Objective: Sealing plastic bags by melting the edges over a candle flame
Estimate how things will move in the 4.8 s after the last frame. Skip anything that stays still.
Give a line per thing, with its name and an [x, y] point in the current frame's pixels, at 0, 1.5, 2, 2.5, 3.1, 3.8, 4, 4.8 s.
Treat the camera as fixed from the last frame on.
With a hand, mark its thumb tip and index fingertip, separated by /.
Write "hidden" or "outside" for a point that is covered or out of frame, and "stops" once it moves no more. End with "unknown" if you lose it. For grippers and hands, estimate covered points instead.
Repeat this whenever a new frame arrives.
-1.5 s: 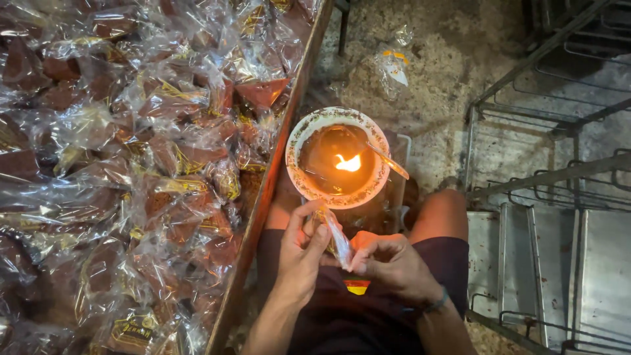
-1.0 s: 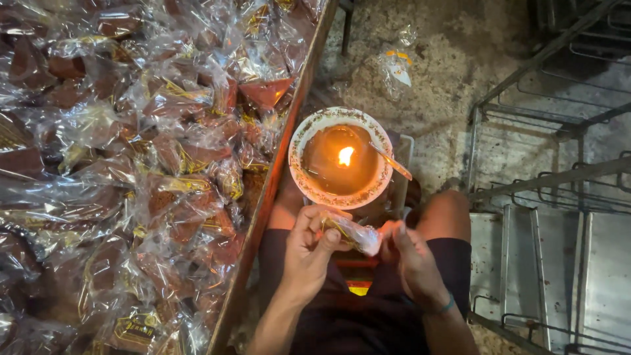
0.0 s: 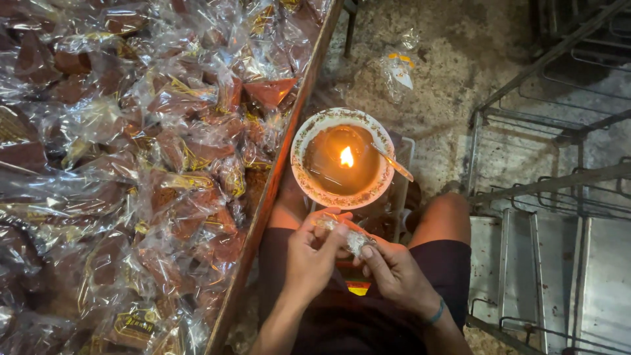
triangular brown cake in clear plastic bag: [204, 207] [195, 205] [195, 213] [326, 257] [337, 245] [345, 274] [372, 264] [325, 240]
left hand: [344, 226]/[342, 212] [213, 204]/[188, 191] [164, 204]/[161, 206] [310, 229]/[319, 233] [322, 232]/[337, 229] [301, 241]/[310, 212] [279, 228]/[303, 216] [294, 221]/[306, 216]
right hand: [364, 250]/[356, 263] [361, 254]/[357, 251] [343, 253]/[336, 248] [344, 254]/[327, 233] [363, 242]/[351, 218] [376, 250]/[350, 267] [384, 234]/[359, 235] [350, 253]/[372, 272]

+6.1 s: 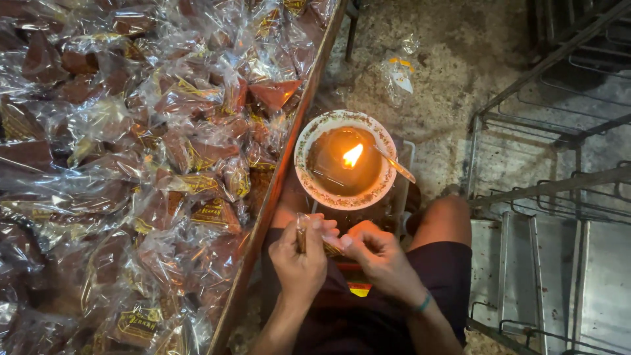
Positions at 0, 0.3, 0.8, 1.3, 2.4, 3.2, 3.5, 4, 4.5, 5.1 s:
triangular brown cake in clear plastic bag: [320, 242] [310, 239] [338, 254] [342, 265] [353, 237] [345, 211] [345, 215] [346, 229] [341, 237] [340, 233]
left hand: [315, 220]/[321, 222] [273, 207]/[287, 209] [355, 240]/[355, 228] [313, 210]/[316, 218] [284, 209]/[280, 200] [299, 214]/[301, 211] [329, 234]/[337, 240] [336, 224]/[326, 191] [333, 231]/[323, 198] [328, 225]/[324, 204]
right hand: [344, 238]/[356, 256] [342, 249]/[354, 261] [341, 246]/[338, 256] [340, 256]/[333, 261] [370, 219]/[361, 230] [354, 190]/[368, 211] [359, 195]/[351, 206] [364, 246]/[361, 257] [355, 247]/[374, 265] [360, 258]/[364, 213]

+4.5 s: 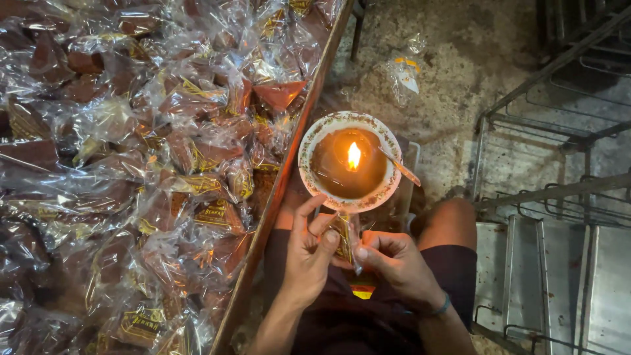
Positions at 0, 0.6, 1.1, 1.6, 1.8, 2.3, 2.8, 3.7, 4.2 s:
triangular brown cake in clear plastic bag: [343, 240] [342, 236] [377, 227] hidden hidden hidden hidden hidden hidden
triangular brown cake in clear plastic bag: [226, 253] [226, 253] [226, 253] [219, 259] [216, 258] [340, 257] [351, 257] [360, 272] [351, 263]
left hand: [335, 234]/[325, 200] [330, 227]/[326, 205] [221, 252]/[175, 239] [210, 278]/[210, 262] [202, 260]/[202, 255] [319, 248]/[325, 245] [339, 255]/[340, 260] [352, 254]/[356, 260] [326, 236]/[328, 239]
right hand: [357, 250]/[376, 268] [362, 262]/[367, 215] [381, 242]/[393, 215] [368, 245]/[367, 234] [360, 249]/[359, 239] [332, 280]/[327, 267] [366, 256]/[351, 223] [389, 242]/[387, 236] [380, 259]/[386, 267]

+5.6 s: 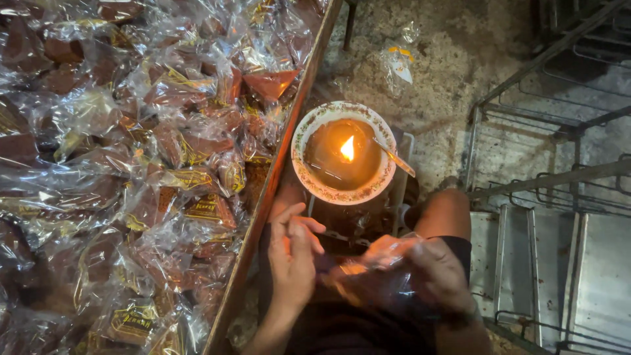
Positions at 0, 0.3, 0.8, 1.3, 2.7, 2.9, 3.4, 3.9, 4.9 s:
triangular brown cake in clear plastic bag: [357, 278] [361, 255] [354, 251] [335, 236] [329, 243] [322, 245] [332, 254] [352, 249] [347, 267]
left hand: [298, 226]/[303, 208] [291, 223]/[298, 212] [318, 230]/[347, 226] [319, 222]/[327, 224] [321, 224]/[324, 224] [308, 219]/[316, 229] [297, 212]/[310, 223] [371, 248]/[371, 232] [352, 243]/[360, 249]
right hand: [414, 246]/[383, 271] [424, 249]/[398, 255] [386, 231]/[359, 233] [370, 250]/[365, 258] [353, 245]/[348, 252] [340, 249]/[345, 263] [343, 265]/[334, 243] [351, 254]/[344, 261] [345, 257]/[340, 265]

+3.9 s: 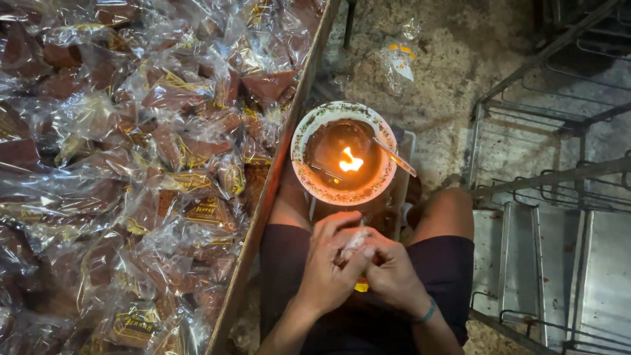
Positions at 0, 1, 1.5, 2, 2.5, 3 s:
triangular brown cake in clear plastic bag: [350, 248] [346, 266] [338, 262] [339, 246] [347, 201] [346, 238]
left hand: [369, 248]/[369, 231] [350, 242]/[358, 248] [332, 241]/[340, 254] [279, 215]/[296, 211] [317, 232]/[324, 224] [335, 226]/[340, 225]
right hand: [350, 254]/[342, 261] [344, 257]/[338, 265] [331, 273]/[326, 260] [349, 262]/[334, 245] [354, 210]/[346, 219] [351, 253]/[344, 225]

